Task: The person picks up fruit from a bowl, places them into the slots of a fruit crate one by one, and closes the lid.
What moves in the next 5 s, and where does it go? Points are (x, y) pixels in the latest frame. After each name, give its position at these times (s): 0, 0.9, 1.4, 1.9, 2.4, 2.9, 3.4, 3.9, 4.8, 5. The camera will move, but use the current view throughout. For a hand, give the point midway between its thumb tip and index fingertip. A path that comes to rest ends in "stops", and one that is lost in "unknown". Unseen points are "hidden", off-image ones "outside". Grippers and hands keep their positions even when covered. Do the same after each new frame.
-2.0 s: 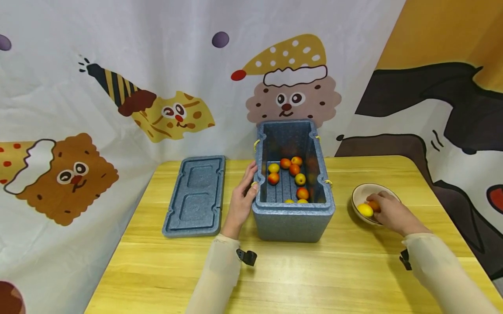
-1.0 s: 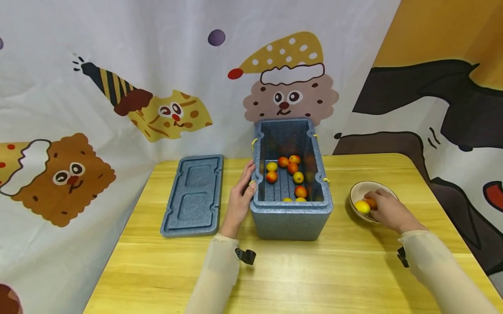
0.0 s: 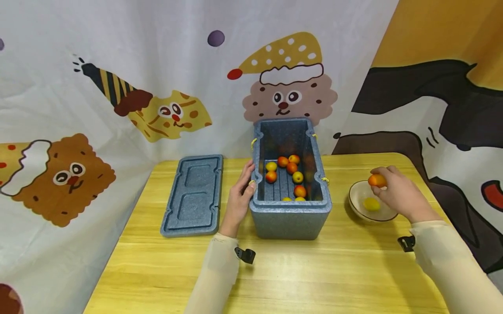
orange-red fruit: (377, 181) (339, 132) (317, 119) (293, 125) (281, 133) (278, 144) (279, 141) (284, 196) stops
right hand: (373, 180) (334, 133) (314, 122) (291, 125) (282, 132) (278, 145) (278, 144) (279, 137) (308, 127) (322, 127)

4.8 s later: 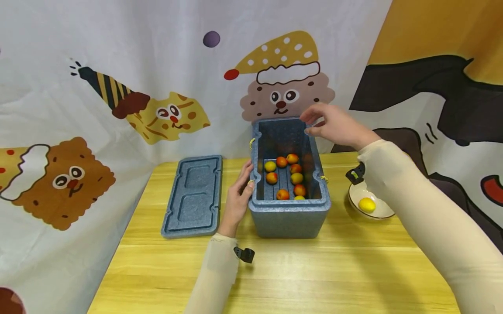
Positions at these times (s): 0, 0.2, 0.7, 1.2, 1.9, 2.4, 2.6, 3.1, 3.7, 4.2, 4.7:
yellow fruit: (367, 205) (367, 205) (367, 205) (367, 205) (364, 205) (364, 205) (364, 204) (365, 204) (365, 203) (363, 201) (358, 159)
right hand: (306, 125) (320, 125) (356, 146) (366, 179) (368, 200) (366, 206) (366, 206) (364, 206) (363, 206) (361, 200) (354, 159)

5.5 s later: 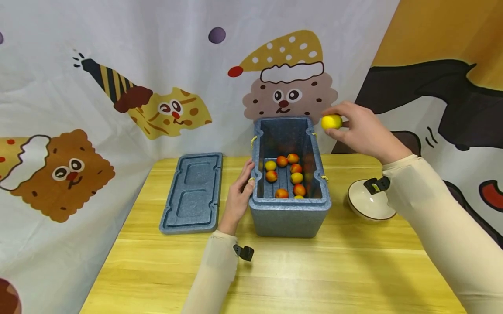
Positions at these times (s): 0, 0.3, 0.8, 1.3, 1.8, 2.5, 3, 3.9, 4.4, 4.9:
yellow fruit: (331, 122) (325, 118) (313, 114) (294, 119) (289, 132) (287, 136) (285, 182) stops
left hand: (255, 172) (255, 173) (255, 173) (255, 173) (254, 173) (255, 173) (255, 173) (255, 171) (253, 172) (195, 181)
right hand: (327, 123) (321, 120) (307, 115) (290, 119) (285, 132) (284, 137) (287, 131) (302, 153) (280, 205) (223, 231)

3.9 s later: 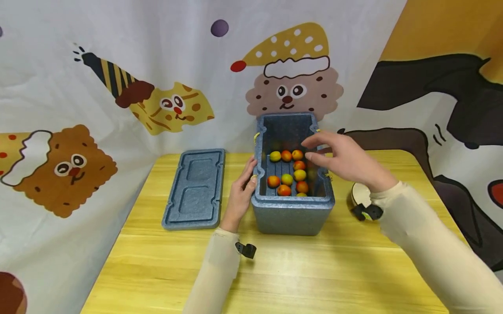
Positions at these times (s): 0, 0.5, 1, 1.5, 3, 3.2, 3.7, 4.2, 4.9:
blue-gray foam crate lid: (196, 188) (196, 188) (196, 188) (196, 188) (196, 194) (184, 189) (173, 152) (270, 146) (291, 148)
left hand: (258, 169) (256, 170) (197, 178) (166, 197) (166, 212) (153, 206) (131, 177) (226, 154) (254, 154)
right hand: (306, 151) (283, 204) (225, 229) (225, 207) (220, 204) (211, 201) (211, 169) (313, 143) (333, 147)

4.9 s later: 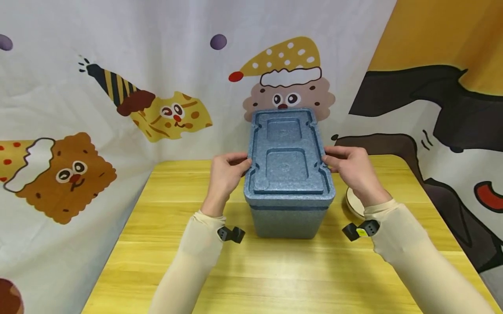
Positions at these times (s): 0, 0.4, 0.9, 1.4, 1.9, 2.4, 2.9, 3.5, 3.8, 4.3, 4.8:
blue-gray foam crate lid: (287, 152) (288, 151) (288, 151) (288, 152) (287, 118) (309, 98) (310, 109) (300, 129) (297, 125) (294, 133) (290, 147)
left hand: (252, 158) (254, 159) (254, 158) (253, 158) (247, 135) (250, 121) (244, 130) (239, 125) (242, 123) (254, 139) (255, 150)
right hand: (326, 151) (327, 151) (326, 151) (327, 151) (336, 126) (357, 117) (361, 117) (354, 120) (355, 119) (335, 133) (326, 150)

